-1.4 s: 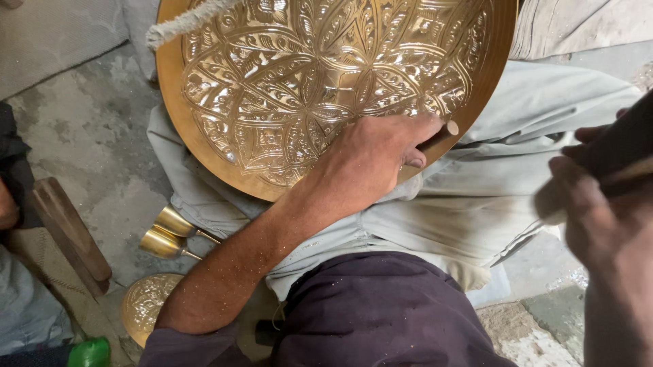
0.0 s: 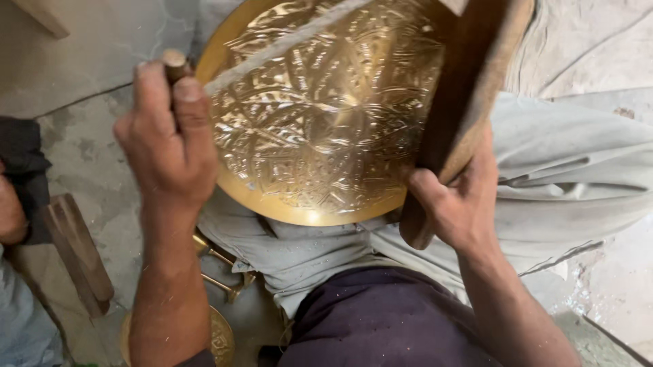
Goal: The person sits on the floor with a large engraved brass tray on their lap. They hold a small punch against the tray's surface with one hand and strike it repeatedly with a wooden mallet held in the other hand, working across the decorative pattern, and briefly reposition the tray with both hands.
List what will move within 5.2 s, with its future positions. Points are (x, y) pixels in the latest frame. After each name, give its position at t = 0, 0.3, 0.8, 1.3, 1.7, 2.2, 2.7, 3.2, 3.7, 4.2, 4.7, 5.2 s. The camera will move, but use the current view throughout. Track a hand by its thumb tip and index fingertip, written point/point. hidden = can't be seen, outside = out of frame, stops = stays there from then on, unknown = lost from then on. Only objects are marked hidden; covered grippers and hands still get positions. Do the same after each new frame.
large engraved brass tray: (326, 102) (346, 98) (345, 101) (331, 120) stops
small metal punch: (177, 87) (182, 83) (172, 90) (343, 165) (427, 154) (433, 165) (438, 173) (433, 177) (438, 178) (438, 176) (431, 178) (429, 180)
flat wooden mallet: (464, 112) (535, 22) (568, 40) (549, 221) (582, 178) (594, 207) (593, 197) (581, 198) (591, 208) (574, 206) (564, 218) (552, 226)
left hand: (186, 79)/(193, 81) (189, 82)/(207, 86) (178, 88)/(201, 97) (353, 185)/(341, 167) (426, 183)/(427, 151) (428, 195)/(434, 158) (423, 191)/(435, 172) (413, 186)/(428, 177) (417, 189)/(444, 169) (414, 186)/(429, 175) (408, 188)/(428, 175) (403, 184)/(420, 177)
right hand: (419, 175)/(447, 122) (494, 89)/(481, 41) (494, 94)/(513, 85) (512, 224)/(541, 209) (535, 234)/(568, 215) (577, 202)/(580, 191) (557, 203)/(563, 184) (542, 219)/(558, 192) (562, 216)/(571, 196) (540, 223)/(547, 216) (524, 224)/(540, 207) (516, 230)/(533, 213)

